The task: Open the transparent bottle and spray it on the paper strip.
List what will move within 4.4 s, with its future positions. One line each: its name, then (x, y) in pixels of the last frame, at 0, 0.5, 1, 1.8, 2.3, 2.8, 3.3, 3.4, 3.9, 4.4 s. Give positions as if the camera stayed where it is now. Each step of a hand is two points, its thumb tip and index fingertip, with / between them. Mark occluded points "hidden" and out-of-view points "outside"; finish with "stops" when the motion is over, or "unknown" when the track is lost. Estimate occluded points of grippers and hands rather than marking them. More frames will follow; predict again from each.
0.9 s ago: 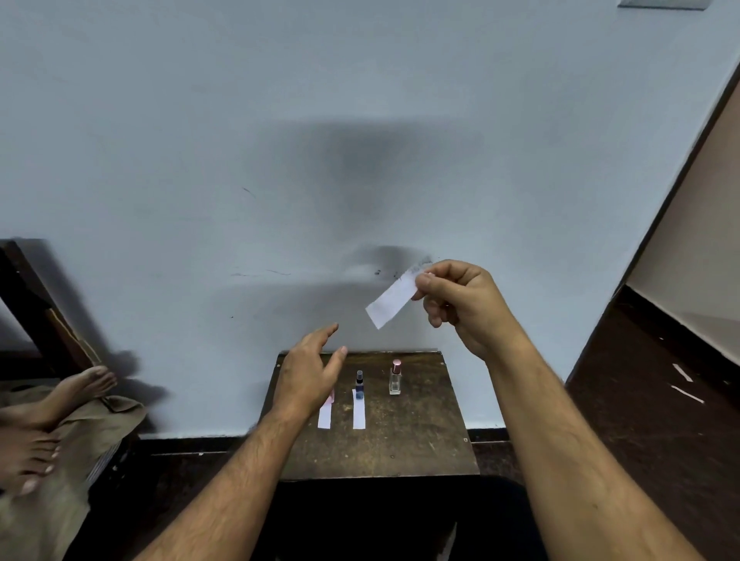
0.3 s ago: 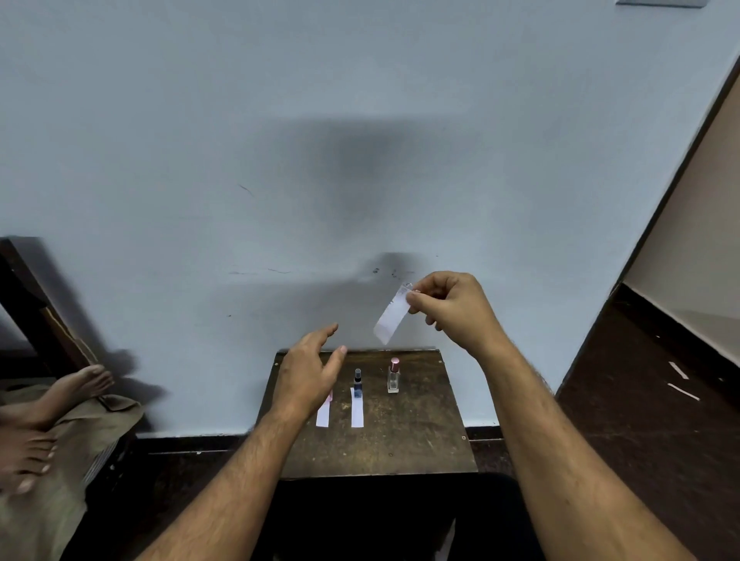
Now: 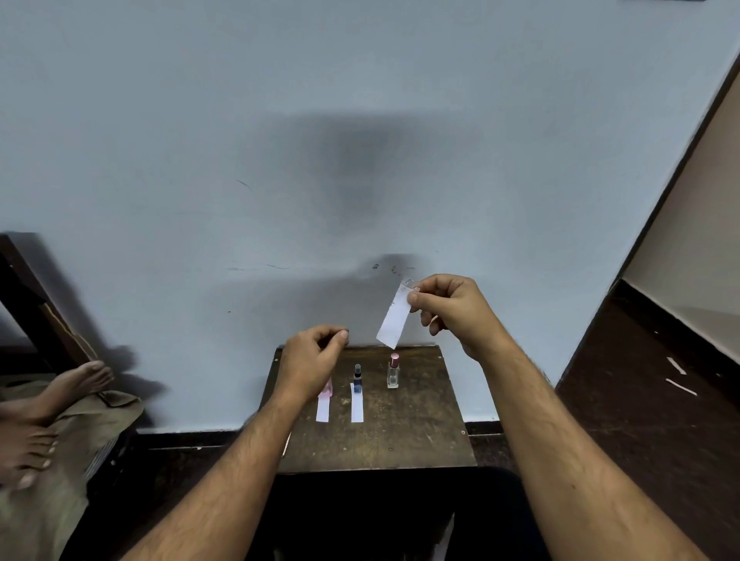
white paper strip with notched end: (395, 316) (388, 323) (386, 326) (381, 327) (394, 319) (393, 339) (391, 370) (389, 378) (390, 404) (391, 402)
left hand: (344, 332)/(346, 332) (369, 306)/(377, 311) (378, 319)/(381, 324) (373, 319)/(372, 324) (367, 311)/(369, 317) (380, 331)/(382, 338) (384, 366)/(385, 369) (383, 373)/(383, 376) (386, 400)/(386, 404) (386, 398)/(386, 403)
right hand: (410, 299)/(412, 299) (399, 306)/(398, 303) (395, 309)/(393, 307) (387, 317)/(389, 327) (401, 309)/(403, 315) (398, 331)/(402, 337) (414, 354)/(415, 359) (420, 362)/(419, 364) (401, 378)/(402, 359) (399, 375)/(399, 366)

